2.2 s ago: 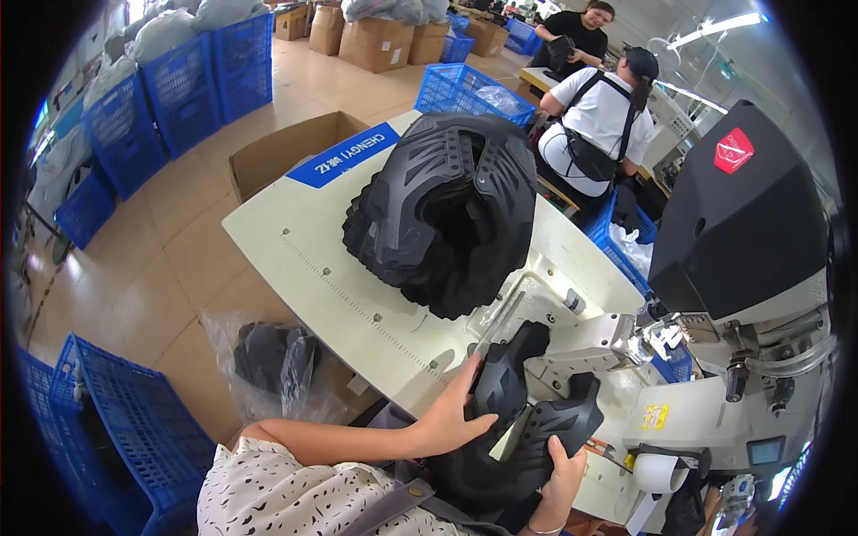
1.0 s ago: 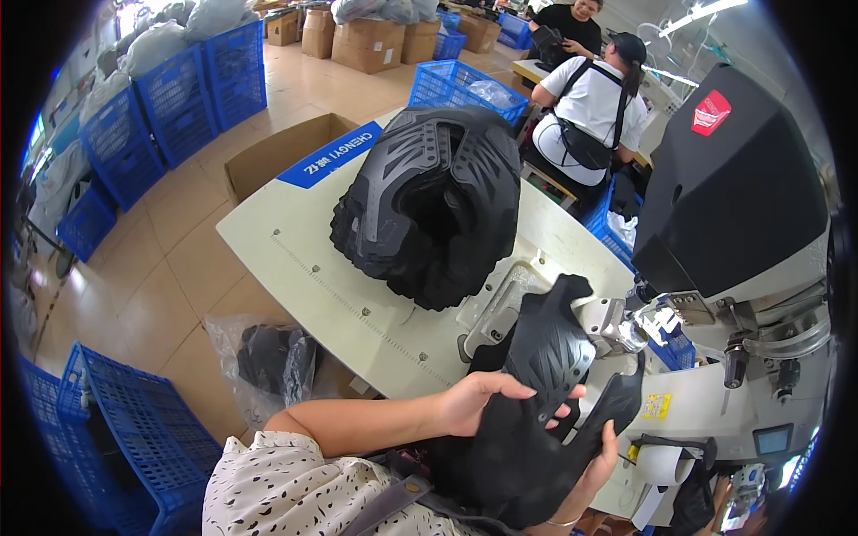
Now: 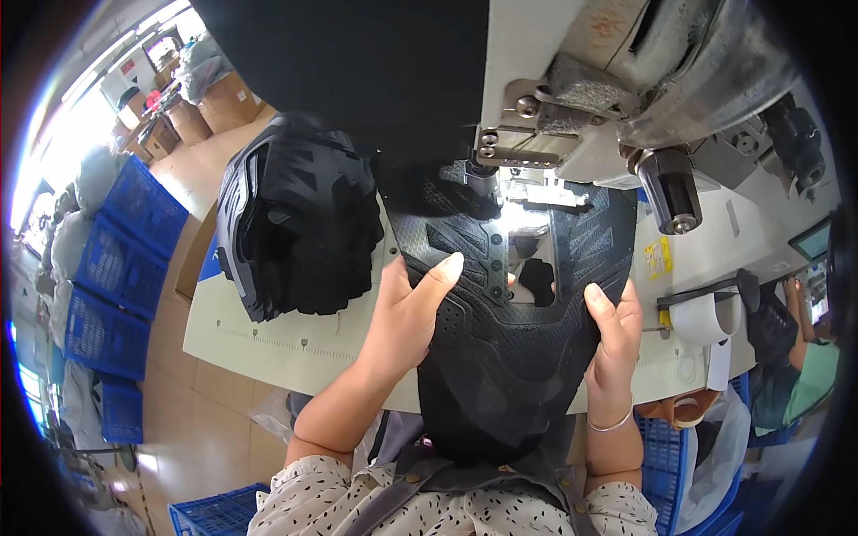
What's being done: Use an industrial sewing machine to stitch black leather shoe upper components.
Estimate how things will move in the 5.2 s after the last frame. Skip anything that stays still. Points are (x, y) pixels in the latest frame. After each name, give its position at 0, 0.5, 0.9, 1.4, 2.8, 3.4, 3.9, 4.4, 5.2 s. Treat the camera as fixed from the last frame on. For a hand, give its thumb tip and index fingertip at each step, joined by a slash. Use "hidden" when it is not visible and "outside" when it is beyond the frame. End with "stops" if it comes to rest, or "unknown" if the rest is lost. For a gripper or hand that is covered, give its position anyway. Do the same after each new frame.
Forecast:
black leather shoe upper: (516, 301) (517, 297) (520, 283) (522, 252) (510, 257) (504, 258) stops
orange thread snips: hidden hidden hidden hidden (608, 325) (624, 313) (624, 300) (536, 393) (584, 376)
left hand: (462, 261)/(486, 249) (463, 270)/(474, 290) (464, 256)/(470, 284) (458, 191)/(475, 194) (493, 266)/(498, 267) (483, 261)/(484, 263) (482, 264)/(483, 265) (532, 388)/(537, 330) (525, 390)/(538, 345)
right hand: (594, 287)/(592, 258) (590, 311)/(590, 274) (590, 287)/(588, 262) (581, 237)/(580, 218) (507, 332)/(498, 343) (633, 328)/(636, 321) (678, 306)/(676, 263) (537, 327)/(564, 297) (601, 367)/(601, 363)

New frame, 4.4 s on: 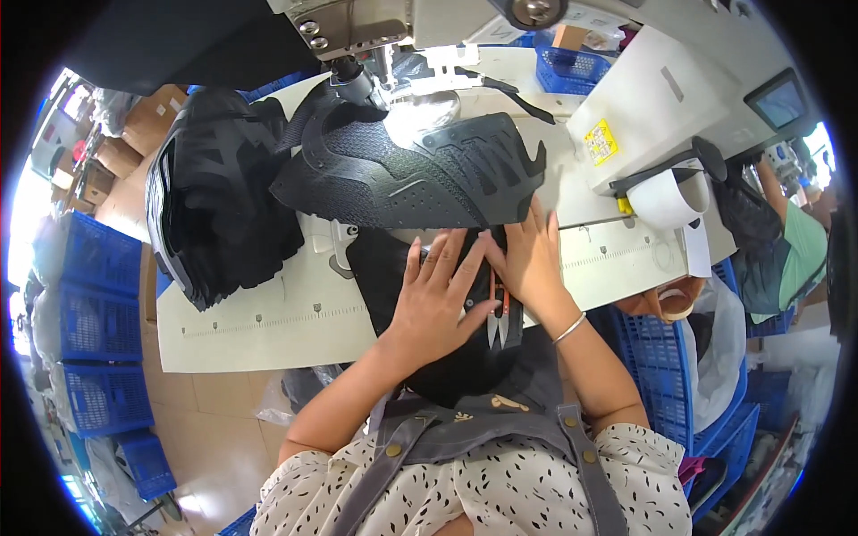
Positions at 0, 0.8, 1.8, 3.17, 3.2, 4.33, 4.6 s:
black leather shoe upper: (402, 163) (402, 163) (402, 163) (423, 171) (423, 172) (414, 166) (414, 162)
orange thread snips: (499, 308) (548, 281) (558, 119) hidden hidden (585, 228) (585, 228)
left hand: (494, 304)/(481, 240) (489, 308)/(489, 257) (512, 348)/(522, 286) (376, 163)/(386, 159) (375, 162)/(384, 159) (369, 144)/(374, 147) (370, 144)/(374, 145)
right hand: (486, 239)/(507, 202) (567, 268)/(565, 263) (532, 117)/(554, 120) (519, 126)/(516, 106) (519, 127)/(514, 105) (514, 119)/(506, 103) (511, 117)/(505, 102)

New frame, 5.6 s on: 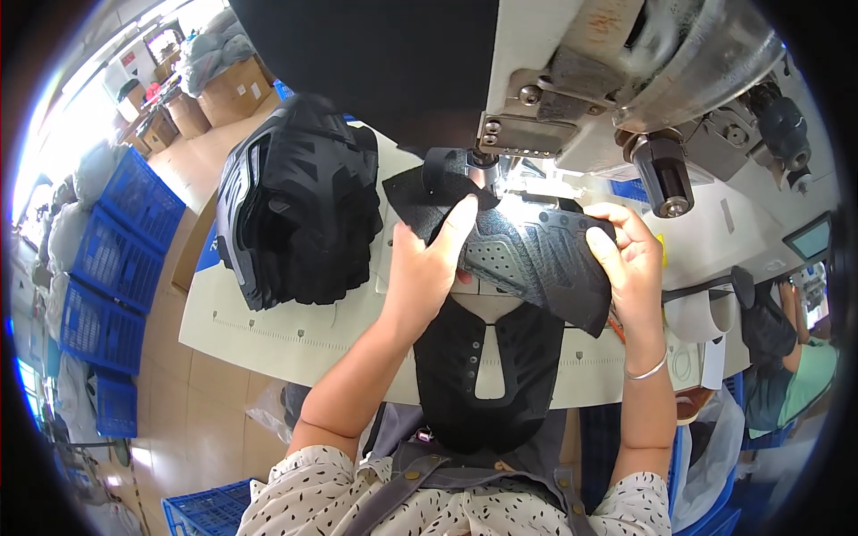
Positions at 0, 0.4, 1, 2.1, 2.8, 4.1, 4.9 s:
black leather shoe upper: (503, 241) (506, 250) (494, 253) (472, 232) (442, 248) (506, 222) (508, 208)
left hand: (469, 200)/(476, 208) (471, 221)/(483, 241) (513, 310)/(516, 320) (380, 285)/(380, 325) (394, 268)/(384, 288) (434, 247)/(445, 245) (438, 209)/(436, 217)
right hand: (590, 234)/(588, 215) (587, 248)/(586, 225) (579, 303)/(576, 271) (530, 341)/(557, 298) (571, 326)/(564, 294) (609, 280)/(598, 277) (607, 249)/(597, 243)

